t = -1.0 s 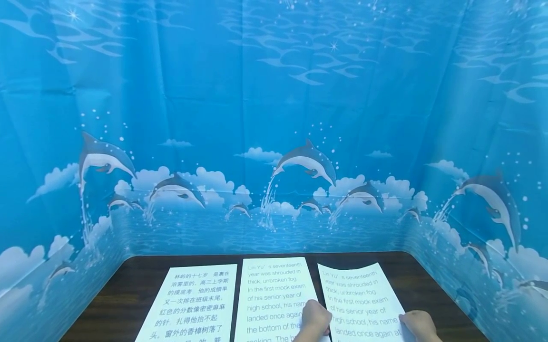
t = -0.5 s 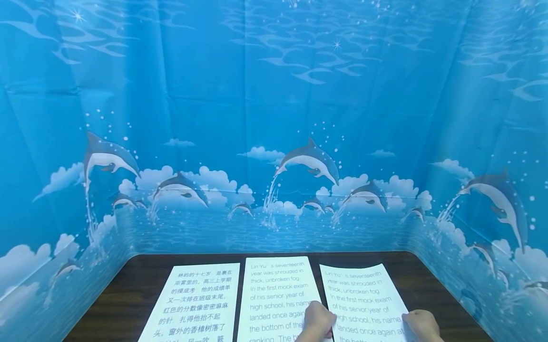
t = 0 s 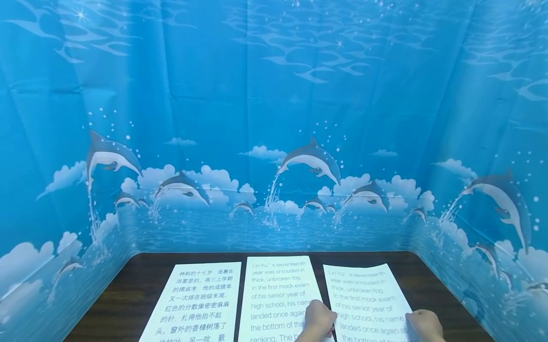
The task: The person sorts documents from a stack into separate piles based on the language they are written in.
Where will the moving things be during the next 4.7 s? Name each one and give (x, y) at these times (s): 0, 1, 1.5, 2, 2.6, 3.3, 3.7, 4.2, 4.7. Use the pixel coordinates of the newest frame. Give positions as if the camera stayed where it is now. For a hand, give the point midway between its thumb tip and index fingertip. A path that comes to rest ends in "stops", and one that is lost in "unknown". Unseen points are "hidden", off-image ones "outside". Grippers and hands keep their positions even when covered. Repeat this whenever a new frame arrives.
left hand: (327, 319) (326, 315) (322, 312) (311, 303) (292, 296) (275, 291) (264, 288) (253, 289) (244, 291)

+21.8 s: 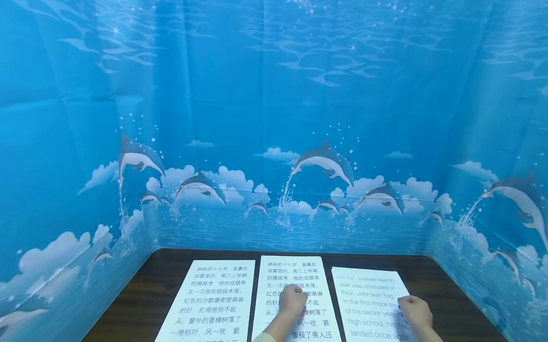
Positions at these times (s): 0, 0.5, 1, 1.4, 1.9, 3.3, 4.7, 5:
left hand: (298, 293) (288, 290) (280, 288) (271, 286) (261, 287) (249, 287) stops
right hand: (397, 305) (387, 302) (377, 299) (370, 297) (362, 297) (340, 293) (331, 297) (331, 296)

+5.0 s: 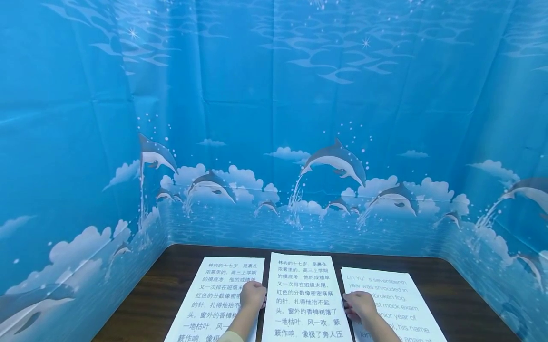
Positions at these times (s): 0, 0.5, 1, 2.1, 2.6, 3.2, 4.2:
white sheet with Chinese text: (306, 298) (305, 300) (306, 303) (305, 301) (301, 298) (298, 295) (286, 292)
left hand: (257, 289) (259, 289) (261, 292) (260, 294) (256, 292) (253, 289) (242, 288)
right hand: (342, 299) (340, 302) (336, 305) (335, 306) (332, 305) (330, 304) (318, 300)

